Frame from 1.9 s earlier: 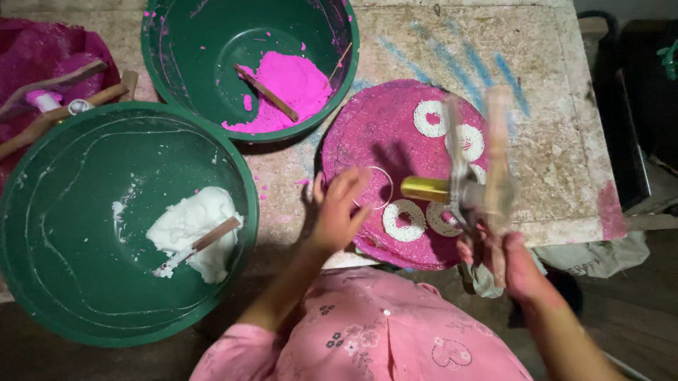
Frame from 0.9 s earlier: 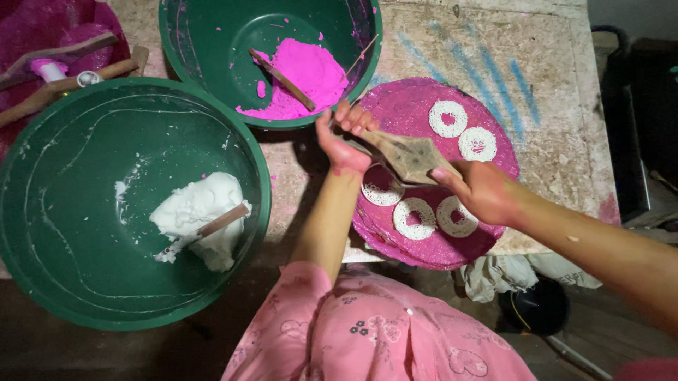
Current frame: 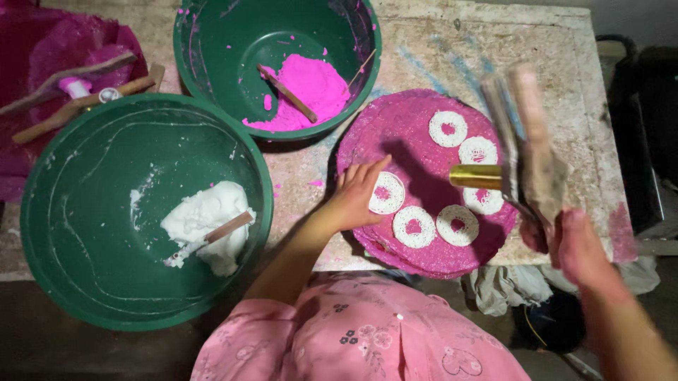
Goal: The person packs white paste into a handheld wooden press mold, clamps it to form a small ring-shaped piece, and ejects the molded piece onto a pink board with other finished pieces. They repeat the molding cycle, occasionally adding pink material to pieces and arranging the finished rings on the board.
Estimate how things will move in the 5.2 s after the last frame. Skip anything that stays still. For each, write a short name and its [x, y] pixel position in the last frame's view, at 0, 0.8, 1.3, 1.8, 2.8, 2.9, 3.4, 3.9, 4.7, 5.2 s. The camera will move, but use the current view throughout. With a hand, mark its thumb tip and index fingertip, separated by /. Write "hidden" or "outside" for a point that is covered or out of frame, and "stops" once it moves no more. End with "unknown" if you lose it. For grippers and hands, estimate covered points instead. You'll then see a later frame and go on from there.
wooden press mold with brass tube: [525, 178] [494, 216] [354, 291] [258, 289] [151, 243] [147, 243] [136, 240] [132, 237] [201, 203] [196, 205]
thin white plastic ring: [385, 193] [413, 191] [434, 189] stops
flat wooden spatula for white paste: [217, 235] [217, 235] [217, 235] [217, 235] hidden hidden hidden [287, 221] [208, 206] [204, 218]
left hand: [383, 216]/[384, 157] [447, 244]/[467, 218] [330, 270]/[343, 258] [246, 276]/[256, 254] [181, 245]/[157, 238] [178, 244]/[155, 236] [168, 234]/[138, 231] [163, 232]/[128, 229] [218, 212]/[194, 190] [210, 221]/[187, 187]
right hand: [577, 206]/[538, 229] [512, 279]/[508, 257] [398, 320]/[397, 272] [335, 279]/[338, 254] [255, 211]/[250, 208] [255, 199]/[252, 195] [277, 222]/[276, 216] [311, 200]/[298, 202] [244, 193]/[231, 182] [271, 210]/[234, 194]

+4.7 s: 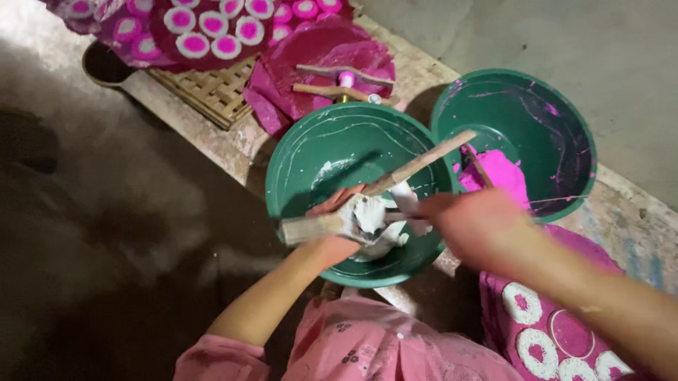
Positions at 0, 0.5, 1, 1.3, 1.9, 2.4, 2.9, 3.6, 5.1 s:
wooden press mold with brass tube: [366, 206] [363, 205] [358, 196] [347, 186] [303, 143] [453, 272] [436, 326] [645, 374] [586, 349]
flat wooden spatula for white paste: [403, 216] [393, 222] [390, 213] [392, 215] [368, 228] [368, 235] [367, 243] stops
left hand: [372, 221]/[368, 194] [363, 223]/[366, 189] [359, 214]/[353, 171] [351, 200]/[343, 170] [313, 161]/[299, 141] [420, 295]/[439, 262] [428, 325]/[431, 307] [527, 301]/[538, 272] [536, 250]/[548, 256]
right hand: [430, 225]/[419, 210] [442, 252]/[417, 219] [445, 247]/[417, 214] [440, 240]/[415, 214] [390, 251]/[374, 226] [562, 266]/[544, 189] [478, 368]/[473, 356] outside outside

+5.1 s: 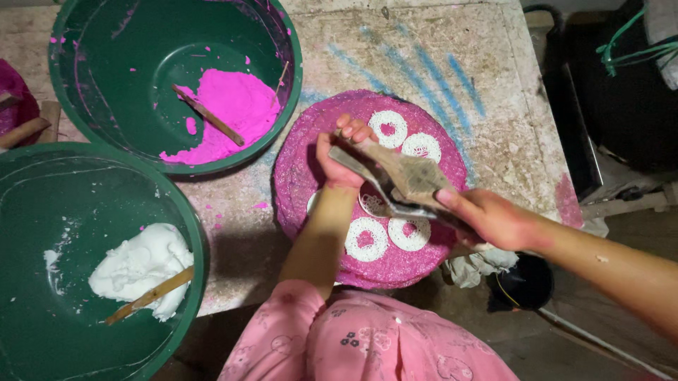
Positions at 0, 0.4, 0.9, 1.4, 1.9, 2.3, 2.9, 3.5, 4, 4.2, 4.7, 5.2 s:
wooden press mold with brass tube: [408, 182] [393, 168] [463, 179] [563, 222] [543, 205] [507, 196] [477, 199] [357, 158] [359, 158] [357, 152] [365, 162] [471, 174]
thin white plastic ring: [378, 198] [378, 198] [378, 198] [390, 197] [317, 229] [317, 229] [335, 188] [339, 182] stops
left hand: [326, 128]/[339, 125] [316, 106]/[326, 106] [373, 131]/[398, 124] [381, 208]/[373, 143] [283, 184]/[269, 163] [322, 227]/[280, 184] [349, 202]/[309, 150] [250, 111]/[276, 120] [272, 123]/[283, 131] [270, 114]/[281, 121] [276, 123]/[292, 127] [352, 197]/[322, 147]
right hand: [442, 194]/[449, 231] [421, 186]/[421, 200] [508, 193]/[506, 226] [603, 273]/[510, 248] [571, 255]/[496, 239] [539, 240]/[471, 212] [513, 241]/[458, 217] [393, 158]/[407, 192] [385, 166]/[411, 182] [385, 162]/[401, 162] [396, 166]/[410, 180] [504, 211]/[464, 212]

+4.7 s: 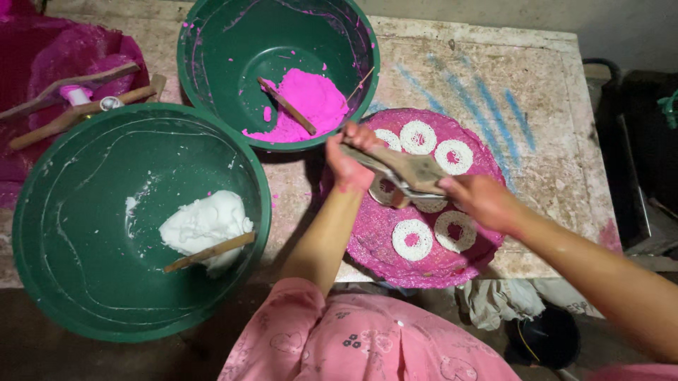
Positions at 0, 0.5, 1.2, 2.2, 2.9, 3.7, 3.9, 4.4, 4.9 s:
wooden press mold with brass tube: [413, 174] [514, 203] [531, 225] [336, 343] [176, 232] [139, 248] [128, 252] [130, 239] [204, 215]
thin white plastic ring: [388, 186] [387, 184] [363, 215] [367, 219] stops
flat wooden spatula for white paste: [210, 253] [210, 253] [210, 253] [210, 253] [210, 253] [222, 237] [226, 233] [234, 223] [222, 230]
left hand: [339, 125]/[353, 131] [392, 206]/[374, 154] [368, 244]/[345, 184] [312, 336]/[311, 332] [192, 267]/[203, 250] [165, 244]/[126, 237] [155, 245]/[107, 242] [154, 234]/[99, 230] [228, 227]/[197, 199]
right hand: [443, 182]/[452, 199] [545, 243]/[501, 240] [557, 267]/[504, 258] [366, 365]/[362, 318] [225, 188]/[197, 175] [235, 211]/[226, 208] [262, 229]/[260, 224] [255, 213]/[239, 210] [263, 233]/[240, 222]

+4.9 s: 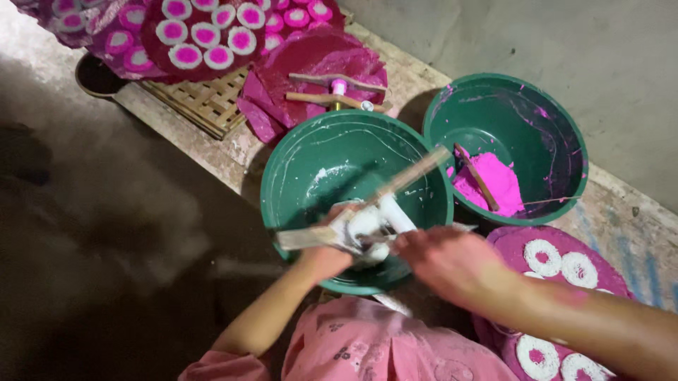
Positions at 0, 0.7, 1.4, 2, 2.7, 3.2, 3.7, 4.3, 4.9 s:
wooden press mold with brass tube: [358, 217] [327, 189] [334, 171] [407, 214] [366, 264] [520, 305] [557, 339] [529, 323] [513, 315]
flat wooden spatula for white paste: [383, 238] [388, 194] [367, 212] [337, 243] stops
left hand: [368, 237]/[363, 203] [342, 202]/[323, 173] [345, 180]/[307, 140] [385, 264]/[408, 236] [372, 270]/[386, 255] [458, 268]/[508, 215] [502, 249]/[521, 241] [473, 237]/[484, 242] [466, 227]/[481, 235]
right hand: [418, 262]/[404, 241] [434, 221]/[413, 195] [393, 236]/[385, 212] [465, 185]/[467, 126] [396, 288]/[394, 252] [578, 366]/[499, 341] [612, 380]/outside [570, 359]/outside [541, 353]/[525, 379]

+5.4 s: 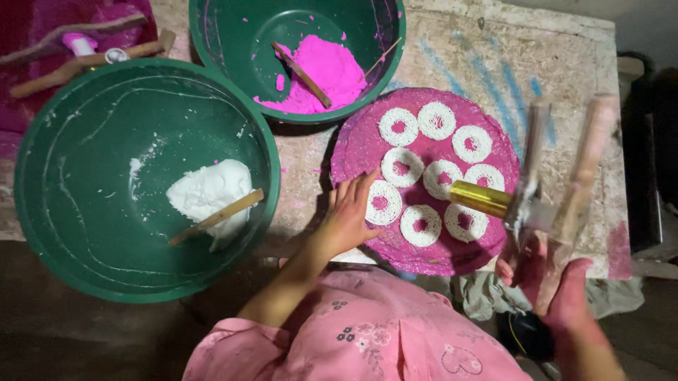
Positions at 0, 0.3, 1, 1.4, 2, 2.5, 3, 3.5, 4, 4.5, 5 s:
wooden press mold with brass tube: [542, 215] [553, 225] [547, 229] [478, 196] [365, 166] [384, 155] [389, 177] [592, 180] [536, 177] hidden hidden
thin white plastic ring: [381, 202] [368, 168] [358, 188] [358, 188] [358, 188] [358, 188] [358, 188] [357, 187] [294, 225] hidden hidden
left hand: [382, 232]/[371, 170] [371, 194]/[347, 132] [333, 179]/[329, 150] [351, 196]/[326, 158] [268, 116]/[293, 129] [301, 108]/[312, 121] [305, 133]/[329, 135] [357, 210]/[333, 158] [313, 238]/[272, 208] [216, 250]/[233, 223] [101, 46]/outside
right hand: [595, 261]/[515, 244] [592, 273]/[510, 240] [578, 277]/[508, 246] [516, 235]/[461, 226] [398, 176]/[408, 199] [408, 169]/[415, 166] [429, 184]/[426, 189] [573, 207]/[568, 229] [524, 191]/[574, 186] [280, 140]/[268, 104] [393, 102]/[391, 84]

